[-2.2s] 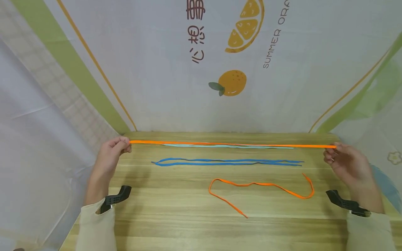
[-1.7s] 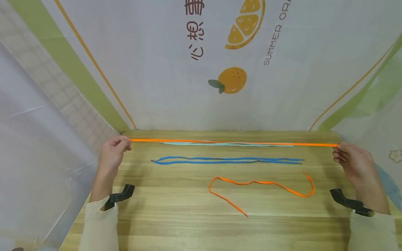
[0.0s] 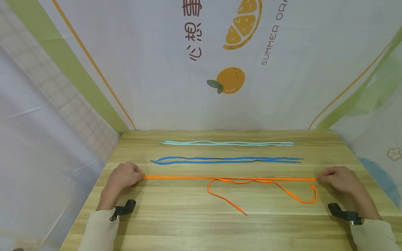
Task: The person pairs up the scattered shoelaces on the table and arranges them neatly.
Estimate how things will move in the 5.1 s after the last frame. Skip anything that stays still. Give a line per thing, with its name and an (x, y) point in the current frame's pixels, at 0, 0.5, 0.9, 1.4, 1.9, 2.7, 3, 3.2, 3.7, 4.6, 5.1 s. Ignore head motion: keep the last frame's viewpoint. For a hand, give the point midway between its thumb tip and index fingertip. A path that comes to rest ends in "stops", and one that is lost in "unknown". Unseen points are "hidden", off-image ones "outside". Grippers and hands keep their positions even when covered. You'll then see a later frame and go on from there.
orange shoelace: (252, 181) (252, 181) (252, 181) (252, 181) (252, 181) (252, 181) (252, 181) (252, 181) (253, 182) (231, 172) (232, 168)
left hand: (138, 179) (142, 175) (144, 174) (152, 169) (209, 190) (238, 213) (237, 211) (234, 206) (193, 184) (125, 169) (125, 165)
right hand: (317, 177) (312, 175) (310, 175) (313, 174) (308, 179) (306, 184) (307, 185) (307, 185) (310, 181) (333, 169) (339, 162)

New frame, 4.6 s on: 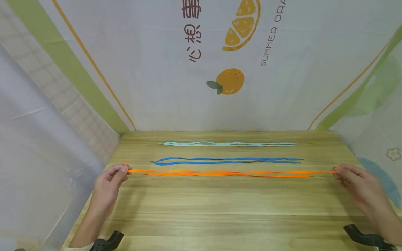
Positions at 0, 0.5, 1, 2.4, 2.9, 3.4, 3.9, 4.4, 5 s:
orange shoelace: (231, 172) (232, 168) (232, 165) (232, 172) (233, 173) (232, 175) (232, 180) (229, 184) (228, 183)
left hand: (126, 170) (126, 166) (122, 163) (127, 171) (128, 173) (128, 174) (134, 181) (141, 182) (141, 181)
right hand: (333, 169) (338, 162) (340, 165) (334, 169) (333, 172) (335, 174) (333, 179) (317, 177) (313, 178)

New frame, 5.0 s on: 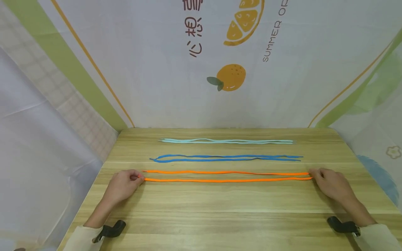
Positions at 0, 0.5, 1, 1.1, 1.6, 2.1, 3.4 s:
left hand: (140, 179) (139, 179) (133, 173) (136, 171) (150, 179) (146, 181) (140, 182)
right hand: (313, 176) (313, 176) (317, 174) (310, 174) (302, 180) (307, 182) (313, 182)

